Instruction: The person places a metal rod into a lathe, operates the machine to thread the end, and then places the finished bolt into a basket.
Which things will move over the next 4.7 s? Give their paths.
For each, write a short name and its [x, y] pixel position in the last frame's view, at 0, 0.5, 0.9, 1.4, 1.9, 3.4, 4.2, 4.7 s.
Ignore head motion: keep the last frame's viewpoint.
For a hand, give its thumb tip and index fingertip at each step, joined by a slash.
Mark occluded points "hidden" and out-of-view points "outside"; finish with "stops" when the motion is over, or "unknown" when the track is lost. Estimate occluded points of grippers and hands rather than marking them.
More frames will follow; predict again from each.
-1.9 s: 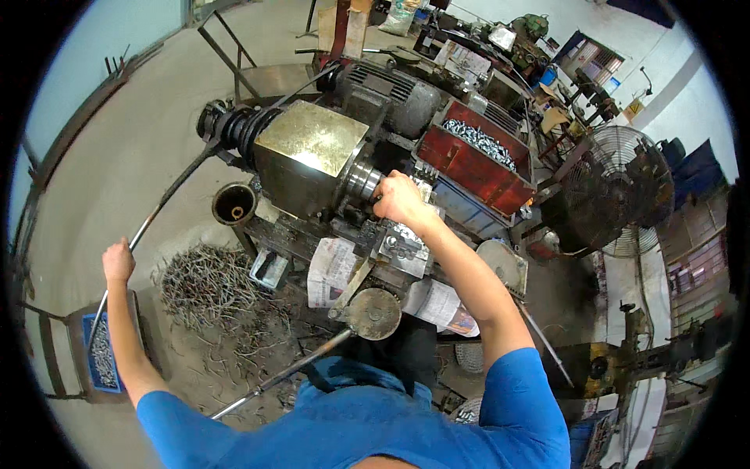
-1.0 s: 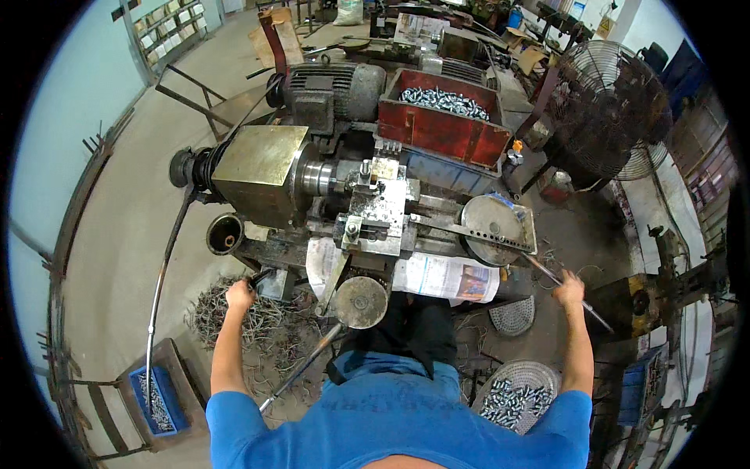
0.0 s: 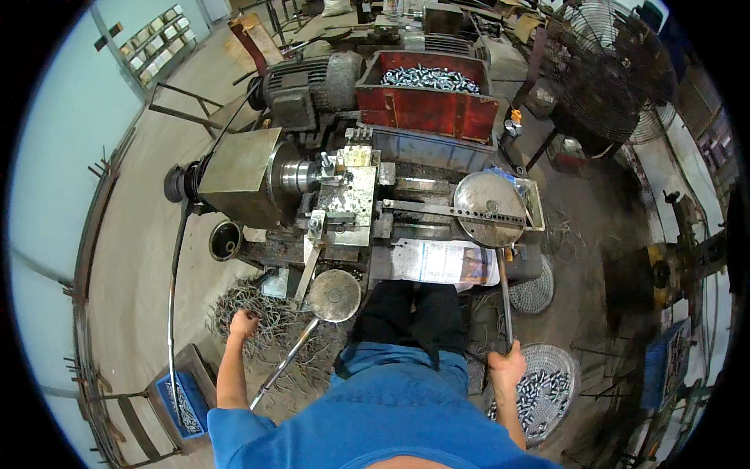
long curved clamping lever: [172, 285] [172, 285] [172, 285] [170, 301] [194, 298] [189, 286] [186, 310] [186, 310]
steel feed lever on round disc: [507, 314] [575, 271] stops
small metal bolt: hidden hidden hidden hidden hidden hidden [356, 281] [308, 255]
left hand: [256, 319]/[257, 320] [271, 281]/[260, 278] [272, 290]/[264, 287] [168, 287]/[162, 289] [210, 307]/[202, 311] [193, 302]/[181, 299] [347, 275]/[350, 293] [301, 260]/[301, 265]
right hand: [499, 353]/[514, 343] [553, 277]/[566, 253] [504, 264]/[506, 241] [321, 194]/[320, 187] [328, 192]/[330, 184] [517, 367]/[521, 364] [371, 310]/[351, 290] [324, 283]/[310, 271]

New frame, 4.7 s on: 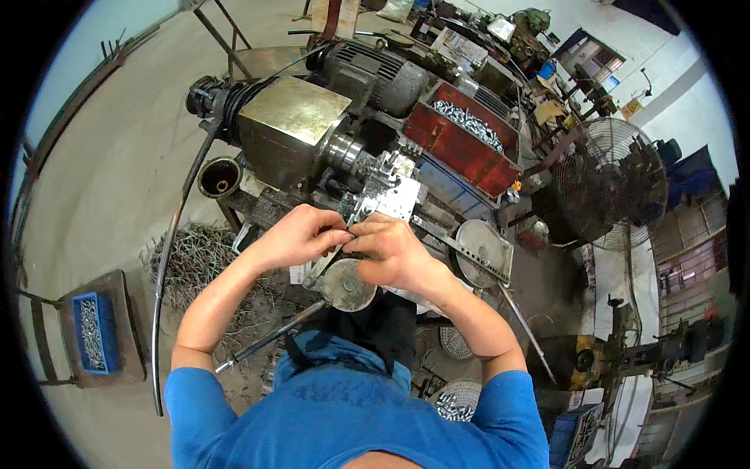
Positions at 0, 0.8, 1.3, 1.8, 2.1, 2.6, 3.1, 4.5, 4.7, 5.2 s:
long curved clamping lever: [168, 240] [168, 240] [170, 239] [172, 238] [149, 217] [141, 212] [141, 212] [141, 212] [141, 212] [162, 189]
small metal bolt: [349, 233] [361, 165] [361, 163] [358, 161] [365, 164] [358, 162] stops
left hand: [349, 236]/[340, 240] [223, 191]/[225, 187] [161, 258]/[161, 264] [178, 262]/[166, 261] [133, 254]/[131, 250] [199, 234]/[188, 228] [229, 242]/[224, 235] [248, 240]/[235, 239] [248, 248]/[237, 244] [169, 199]/[163, 193]
right hand: [366, 267]/[352, 250] [364, 183]/[365, 175] [370, 182]/[365, 172] [365, 179]/[359, 169] [373, 184]/[366, 171] [429, 207]/[424, 184] [523, 326]/[535, 309] [516, 332]/[532, 318] [501, 319]/[513, 304] [367, 181]/[367, 173]

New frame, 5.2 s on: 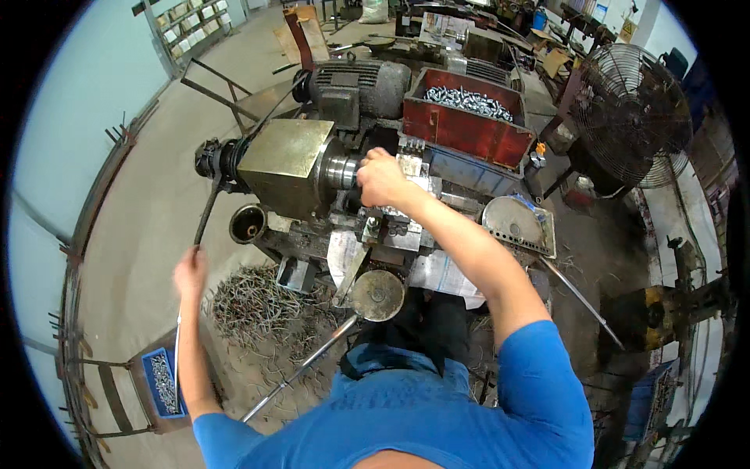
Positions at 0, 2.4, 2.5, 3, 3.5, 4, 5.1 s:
long curved clamping lever: [193, 252] [185, 282] [184, 280] [181, 285] [176, 287] [190, 278] [208, 272]
steel feed lever on round disc: [582, 299] [570, 301] [571, 304] [573, 307] [574, 302] [595, 313] [595, 313]
lathe tool carriage: [401, 217] [400, 209] [404, 207] [413, 198] [426, 197] [398, 203] [398, 203]
left hand: [205, 258]/[200, 254] [190, 297]/[189, 307] [193, 297]/[191, 306] [190, 303]/[185, 304] [187, 304]/[182, 304] [200, 294]/[198, 294] [218, 283]/[217, 283]
right hand: [371, 194]/[370, 186] [574, 312]/[575, 309] [574, 314]/[575, 311] [571, 319]/[572, 314] [572, 317]/[573, 312] [529, 355]/[542, 331] [379, 451]/[385, 449]

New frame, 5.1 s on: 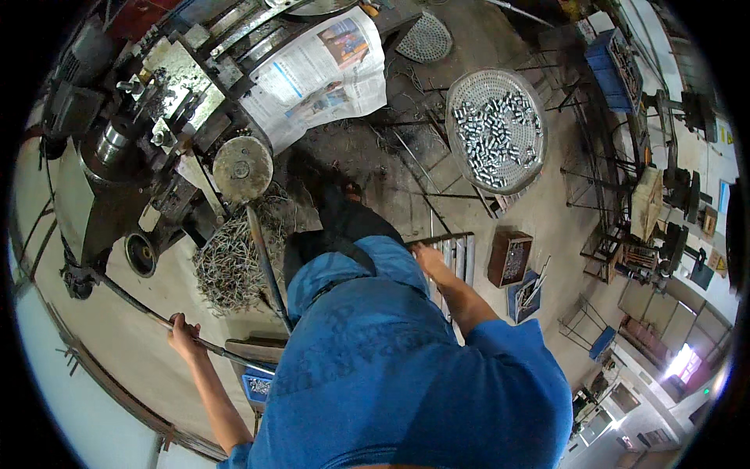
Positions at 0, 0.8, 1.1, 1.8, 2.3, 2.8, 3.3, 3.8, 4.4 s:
long curved clamping lever: [166, 324] [161, 313] [169, 322] [180, 336] [180, 336] [180, 336] [180, 336] [180, 336] [185, 344]
small metal bolt: hidden hidden [515, 172] [463, 175] [296, 198] [238, 231] [226, 202] [231, 153] [161, 111]
left hand: [179, 315]/[180, 316] [179, 307]/[179, 308] [187, 318]/[181, 319] [228, 310]/[220, 298] [280, 195]/[322, 186] [261, 207]/[283, 220] [233, 184]/[263, 202] [182, 252]/[176, 231] [202, 347]/[195, 348]
right hand: [414, 257]/[416, 249] [473, 204]/[474, 201] [500, 181]/[503, 176] [496, 153]/[500, 154] [355, 200]/[314, 193] [306, 214]/[270, 225] [288, 177]/[254, 196] [268, 123]/[238, 132] [180, 105]/[164, 107]

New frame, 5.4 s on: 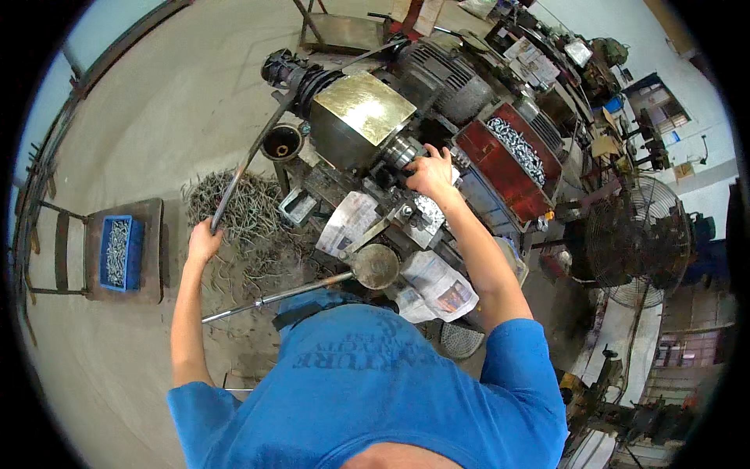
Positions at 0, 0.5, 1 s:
long curved clamping lever: [229, 193] [194, 140] [281, 96]
small metal bolt: [412, 163] [417, 168] [449, 139]
left hand: [220, 231]/[215, 224] [175, 197]/[174, 192] [253, 191]/[247, 186]
right hand: [417, 184]/[411, 170] [418, 185]/[414, 175] [289, 312]/[271, 272]

